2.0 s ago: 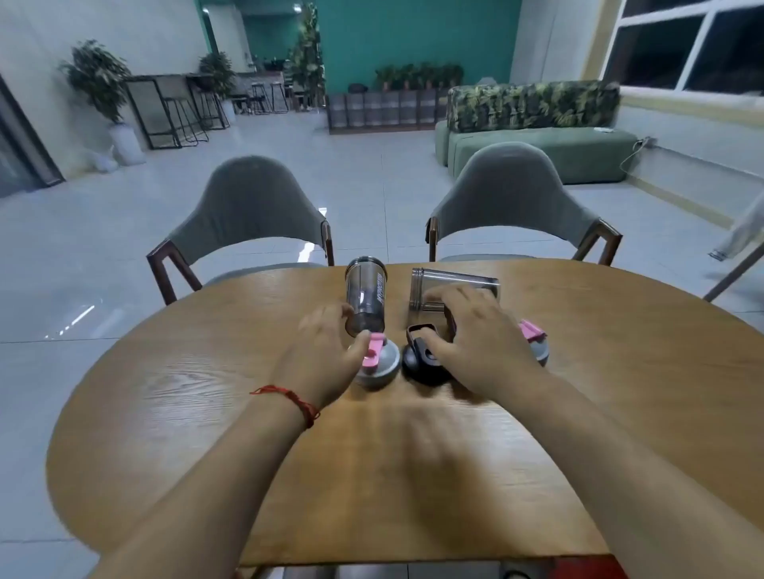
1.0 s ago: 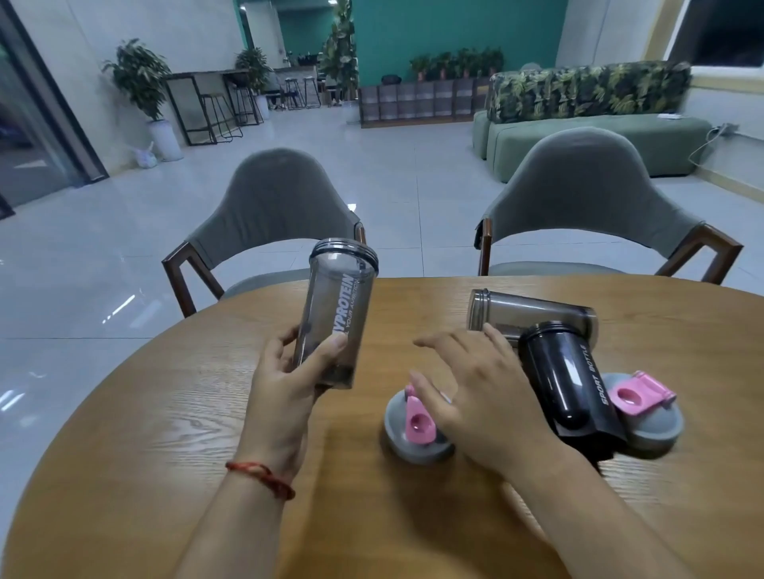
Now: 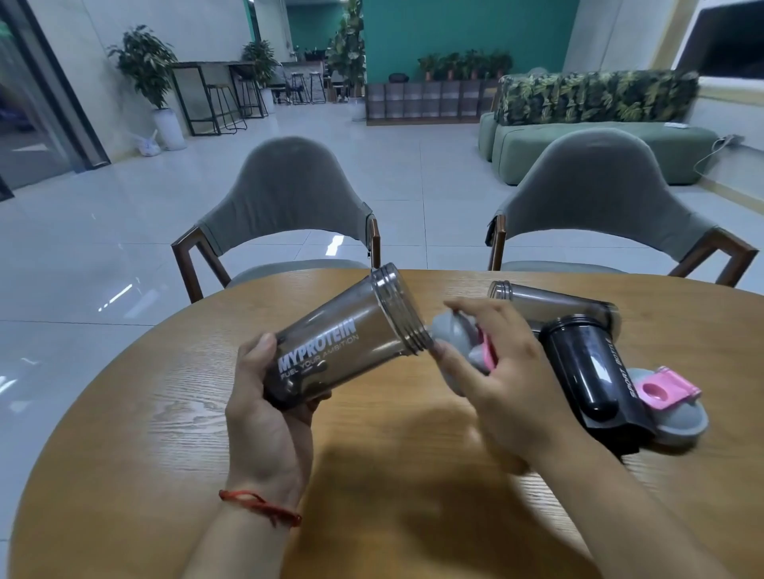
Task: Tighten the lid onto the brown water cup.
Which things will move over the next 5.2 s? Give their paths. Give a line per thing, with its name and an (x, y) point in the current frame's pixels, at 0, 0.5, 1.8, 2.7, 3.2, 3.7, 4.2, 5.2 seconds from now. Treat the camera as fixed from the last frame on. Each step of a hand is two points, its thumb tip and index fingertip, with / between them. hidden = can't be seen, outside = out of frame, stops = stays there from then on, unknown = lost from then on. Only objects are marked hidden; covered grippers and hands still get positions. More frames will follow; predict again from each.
brown translucent shaker cup: (346, 337) (349, 347) (342, 367) (359, 364) (370, 373) (366, 373) (397, 374) (400, 377)
grey lid with pink cap: (463, 350) (470, 341) (449, 363) (458, 354) (474, 370) (475, 367) (493, 355) (499, 356)
left hand: (269, 340)/(289, 335) (285, 338)/(293, 330) (292, 344)/(299, 336) (300, 345)/(311, 340) (319, 357)/(324, 342) (325, 373)/(321, 347) (348, 362)/(366, 388) (343, 358)/(364, 381)
right hand: (437, 349)/(441, 309) (464, 322)/(452, 290) (443, 393)/(426, 307) (455, 392)/(451, 305) (472, 343)/(454, 288) (452, 369)/(445, 318) (476, 357)/(474, 295) (485, 346)/(474, 300)

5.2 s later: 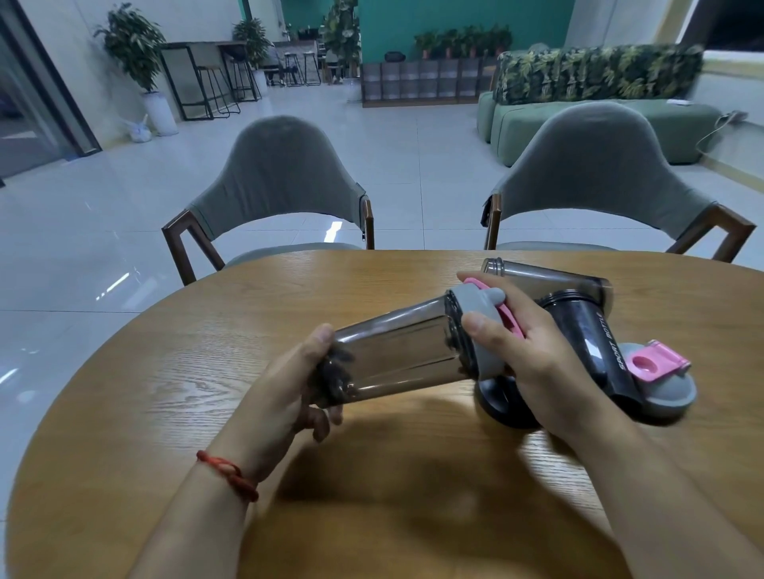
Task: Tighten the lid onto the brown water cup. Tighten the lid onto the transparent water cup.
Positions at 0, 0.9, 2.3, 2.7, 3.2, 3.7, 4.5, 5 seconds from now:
brown translucent shaker cup: (388, 351) (401, 369) (410, 304) (429, 295) stops
grey lid with pink cap: (485, 327) (493, 319) (409, 239) stops
transparent shaker cup: (548, 282) (548, 282) (548, 282) (548, 282) (549, 284) (537, 243) (686, 264) (628, 308)
grey lid with pink cap: (660, 376) (660, 376) (660, 376) (658, 379) (707, 342) (742, 327) outside (756, 267)
left hand: (330, 333)/(354, 357) (369, 387)/(379, 365) (418, 348)/(379, 314) (484, 359)/(477, 342) (497, 317)/(508, 255) (562, 275)/(523, 205) (707, 321)/(685, 198) (626, 379)/(565, 266)
right hand: (471, 318)/(463, 274) (480, 312)/(469, 269) (671, 359)/(651, 318) (637, 407)/(634, 343) (656, 357)/(691, 313) (682, 335)/(724, 294) outside/(754, 247) outside/(665, 250)

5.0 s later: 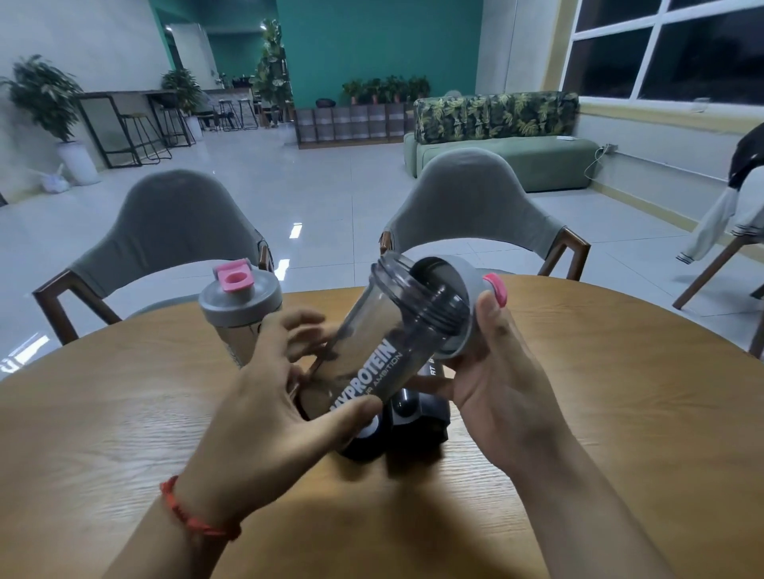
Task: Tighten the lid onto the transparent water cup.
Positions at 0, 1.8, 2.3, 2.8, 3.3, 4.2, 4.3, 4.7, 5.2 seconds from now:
transparent shaker cup: (382, 343) (317, 384) (314, 389) (334, 379) (330, 383) (338, 379) (339, 379) (333, 366) (328, 272)
grey lid with pink cap: (463, 301) (389, 343) (386, 348) (409, 342) (404, 344) (407, 344) (409, 344) (411, 324) (383, 200)
left hand: (373, 408)/(332, 311) (231, 360)/(274, 352) (250, 390)/(288, 377) (251, 392)/(300, 390) (260, 405)/(292, 381) (258, 378)/(308, 385) (264, 389)/(307, 387) (273, 411)/(280, 362) (274, 401)/(244, 343)
right hand: (474, 301)/(439, 286) (379, 350)/(386, 305) (389, 334)/(389, 314) (421, 336)/(401, 327) (420, 335)/(401, 312) (419, 336)/(411, 341) (421, 336)/(412, 341) (410, 311)/(416, 281) (349, 238)/(397, 201)

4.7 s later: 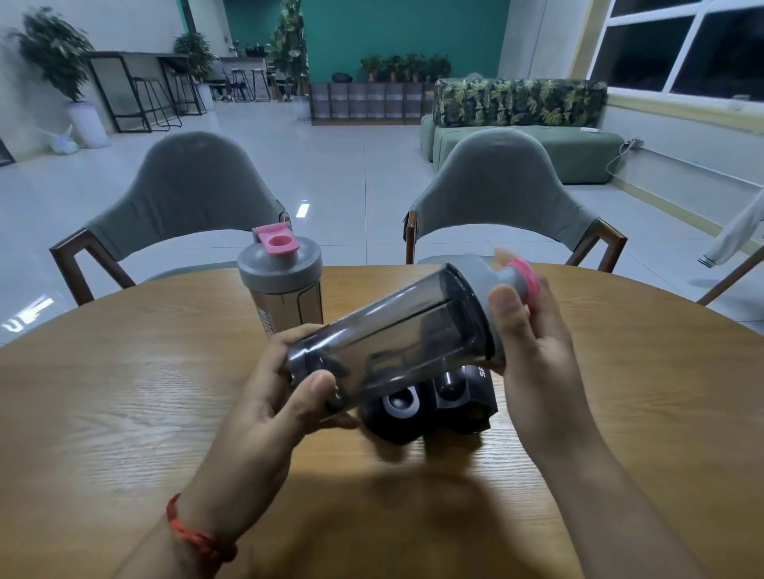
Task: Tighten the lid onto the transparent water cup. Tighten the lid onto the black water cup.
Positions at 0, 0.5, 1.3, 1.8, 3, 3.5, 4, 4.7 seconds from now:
transparent shaker cup: (384, 341) (400, 241) (367, 296) stops
grey lid with pink cap: (493, 298) (483, 162) (366, 235) stops
black sport bottle cup: (463, 396) (463, 396) (463, 396) (426, 365) (416, 397) (402, 417) (395, 422) (381, 403)
black lid with loop handle: (396, 413) (396, 413) (396, 413) (398, 403) (313, 379) (322, 389) (324, 393) (306, 378)
left hand: (326, 383)/(329, 334) (324, 373)/(291, 311) (334, 384)/(323, 341) (393, 441)/(409, 384) (331, 396)/(330, 345) (346, 406)/(344, 351) (343, 399)/(349, 358) (334, 392)/(339, 353)
right hand: (490, 285)/(484, 256) (423, 201)/(472, 165) (348, 280)/(387, 212) (454, 360)/(466, 318) (462, 439)/(452, 354) (453, 455)/(436, 370) (441, 462)/(431, 371) (425, 439)/(437, 338)

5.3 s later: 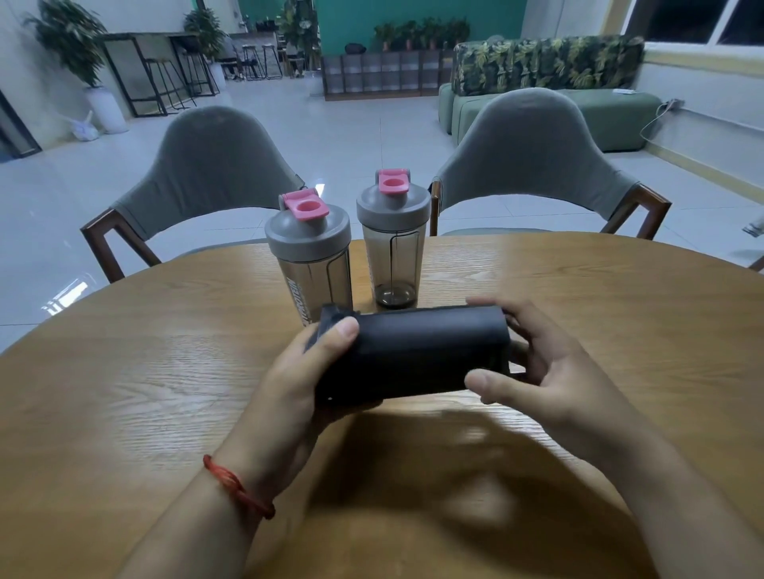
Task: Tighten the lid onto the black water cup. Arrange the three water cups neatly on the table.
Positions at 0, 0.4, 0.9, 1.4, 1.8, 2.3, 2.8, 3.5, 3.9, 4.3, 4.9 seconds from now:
brown translucent shaker cup: (318, 284) (318, 284) (318, 284) (318, 284) (318, 284) (318, 284) (318, 284) (318, 284) (318, 284) (318, 284) (233, 254)
grey lid with pink cap: (308, 226) (308, 226) (308, 226) (308, 226) (308, 226) (308, 226) (308, 226) (308, 226) (308, 226) (308, 226) (231, 182)
black sport bottle cup: (430, 351) (449, 361) (454, 367) (457, 374) (413, 381) (164, 342) (89, 279) (139, 267) stops
black lid with loop handle: (332, 355) (347, 351) (351, 354) (360, 360) (329, 339) (113, 208) (57, 210) (111, 214) stops
left hand: (357, 343)/(370, 328) (375, 368)/(363, 314) (381, 377)/(369, 316) (394, 395)/(372, 311) (363, 366)/(338, 290) (96, 306)/(140, 267) (41, 312)/(50, 280) (77, 318)/(78, 299) (104, 295)/(105, 277) (166, 299)/(165, 279) (129, 305)/(128, 289)
right hand: (473, 375)/(468, 300) (476, 324)/(456, 347) (481, 315)/(459, 359) (483, 320)/(448, 363) (396, 430)/(398, 331) (168, 330)/(187, 273) (73, 294)/(112, 238) (121, 277)/(158, 239) (125, 271)/(157, 208) (240, 213)/(251, 161) (190, 218)/(217, 159)

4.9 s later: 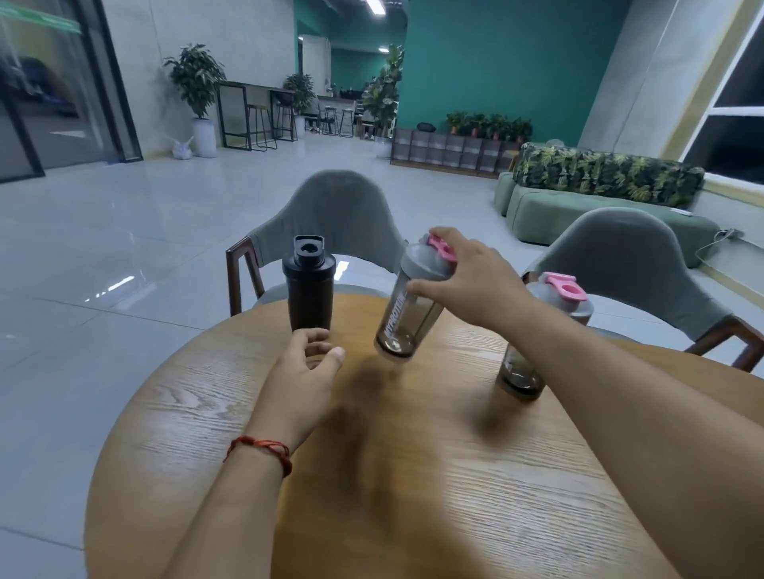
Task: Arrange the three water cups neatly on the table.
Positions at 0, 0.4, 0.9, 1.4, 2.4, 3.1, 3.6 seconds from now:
brown translucent shaker cup: (409, 315) (363, 298) stops
grey lid with pink cap: (430, 259) (368, 245) (357, 248) (365, 251) stops
transparent shaker cup: (526, 365) (526, 365) (526, 365) (526, 365) (467, 309) (410, 303) (414, 304)
grey lid with pink cap: (560, 297) (560, 297) (560, 297) (534, 284) (483, 258) (415, 253) (421, 256)
left hand: (332, 343)/(326, 328) (315, 342)/(308, 328) (322, 342)/(310, 324) (350, 342)/(340, 324) (391, 356)/(379, 336) (393, 353)/(381, 330) (401, 351)/(388, 330)
right hand: (402, 284)/(423, 239) (347, 268)/(366, 225) (337, 275)/(356, 223) (418, 274)/(440, 217) (460, 287)/(481, 235) (405, 279)/(417, 228) (423, 297)/(454, 225)

